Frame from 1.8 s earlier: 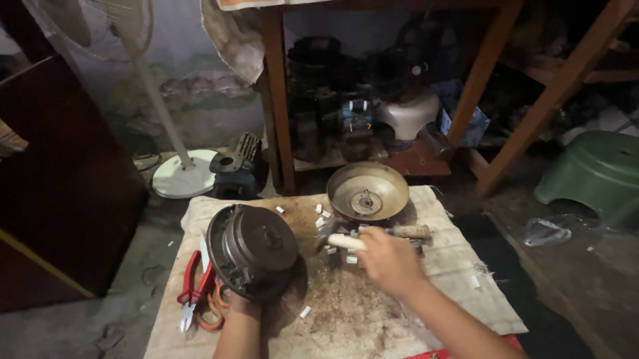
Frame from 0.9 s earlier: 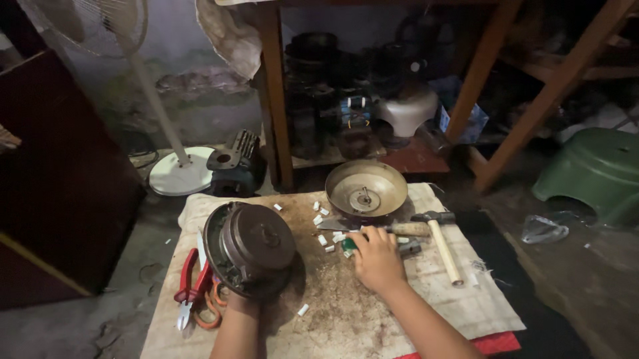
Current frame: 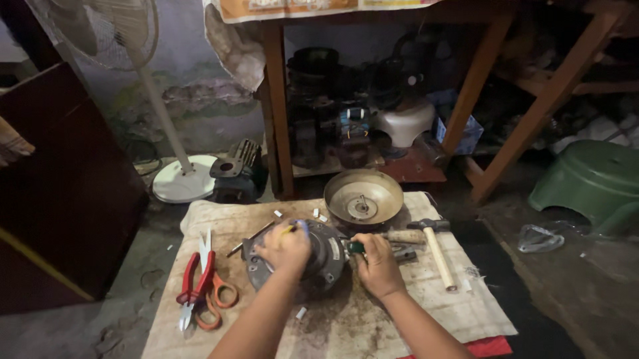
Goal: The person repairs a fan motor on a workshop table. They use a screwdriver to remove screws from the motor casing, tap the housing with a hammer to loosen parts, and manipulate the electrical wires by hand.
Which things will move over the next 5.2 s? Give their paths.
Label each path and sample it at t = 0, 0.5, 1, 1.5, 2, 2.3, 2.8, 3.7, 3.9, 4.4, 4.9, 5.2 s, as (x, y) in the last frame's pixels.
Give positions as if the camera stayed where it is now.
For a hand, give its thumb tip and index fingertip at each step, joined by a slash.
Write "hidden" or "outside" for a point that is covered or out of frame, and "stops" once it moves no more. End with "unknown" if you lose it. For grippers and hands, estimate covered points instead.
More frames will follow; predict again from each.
green-handled screwdriver: (363, 247) (364, 250) (357, 231) (362, 238) (356, 241) (340, 234) (335, 238) (336, 244) (328, 240) (333, 240) (348, 239) (358, 234)
left hand: (298, 224)/(289, 226) (313, 239)/(296, 224) stops
right hand: (359, 253)/(358, 238) (359, 254)/(356, 237) (343, 236)/(346, 229) (347, 238)/(351, 230) (340, 245)/(344, 233) (326, 245)/(331, 225) (330, 199)/(322, 223) (334, 209)/(336, 231) (317, 209)/(329, 230) (327, 207)/(332, 233) (355, 201)/(348, 225) (361, 204)/(359, 230)

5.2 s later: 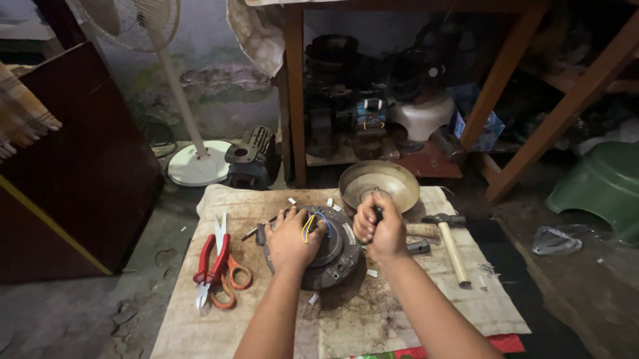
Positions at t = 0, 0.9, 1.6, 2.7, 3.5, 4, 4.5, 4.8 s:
round dark fan motor with wires: (313, 248) (312, 248) (312, 250) (316, 246) (325, 245) (322, 247) (324, 249) (324, 243)
green-handled screwdriver: (373, 221) (359, 225) (339, 228) (397, 256) (344, 249) (346, 243) (351, 234) (318, 233)
left hand: (323, 224)/(305, 212) (320, 226)/(313, 216) (321, 230)/(316, 219) (328, 220)/(307, 218) (332, 229)/(320, 215) (330, 228)/(320, 215) (329, 231)/(320, 216) (324, 233)/(315, 214)
right hand: (379, 192)/(376, 217) (356, 190)/(360, 213) (329, 196)/(336, 220) (406, 216)/(402, 241) (354, 203)/(356, 225) (349, 207)/(339, 216) (325, 218)/(343, 219) (313, 246)/(308, 218)

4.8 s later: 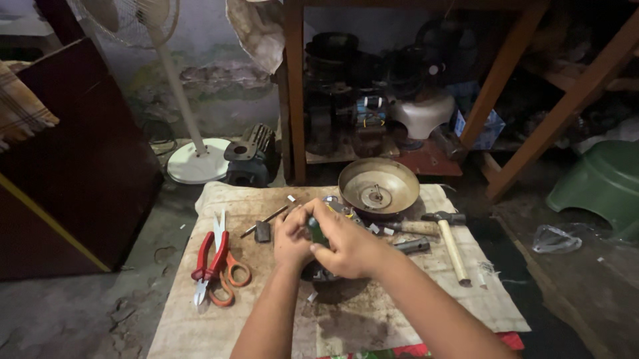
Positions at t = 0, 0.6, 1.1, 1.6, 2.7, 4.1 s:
green-handled screwdriver: (318, 233) (340, 239) (343, 238) (329, 244) (353, 244) (327, 246)
right hand: (312, 246)/(307, 218) (335, 221)/(340, 208) (344, 217)/(353, 208) (323, 217)/(319, 231) (368, 200)/(359, 222) (318, 214)/(325, 237)

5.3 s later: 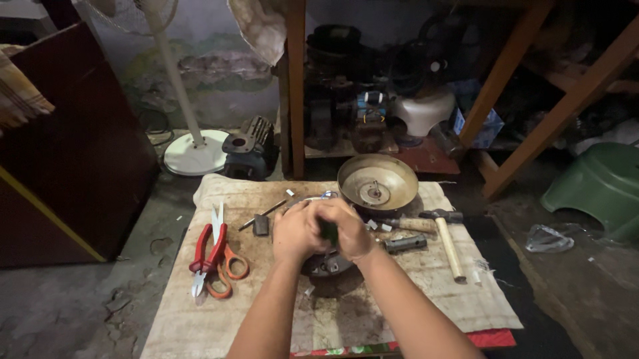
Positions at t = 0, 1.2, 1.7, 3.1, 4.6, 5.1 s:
green-handled screwdriver: (329, 234) hidden (394, 209) (401, 232) (372, 214) (369, 214)
left hand: (327, 231)/(319, 210) (324, 215)/(319, 206) (331, 216)/(317, 205) (337, 220)/(328, 203) stops
right hand: (330, 199)/(327, 225) (334, 195)/(329, 218) (414, 177)/(405, 188) (419, 218)/(424, 218) (357, 227)/(363, 202) (356, 219)/(366, 197)

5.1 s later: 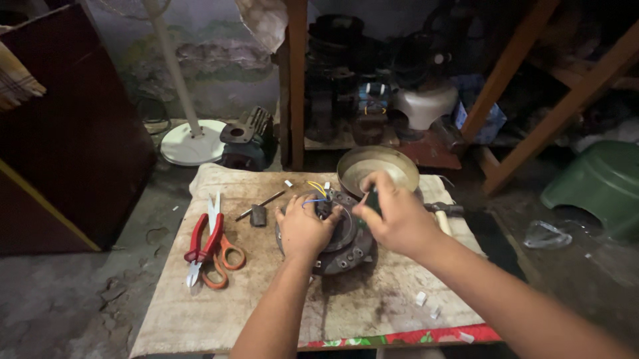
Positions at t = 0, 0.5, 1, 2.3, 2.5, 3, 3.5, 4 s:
green-handled screwdriver: (371, 205) (377, 216) (365, 209) (392, 207) (389, 204) (362, 212) (388, 215) (421, 213)
right hand: (358, 211)/(369, 188) (374, 193)/(380, 207) (365, 181)/(368, 208) (397, 182)/(397, 209) (390, 179)/(391, 204) (366, 174)/(359, 199) (401, 176)/(389, 196) (460, 193)/(451, 194)

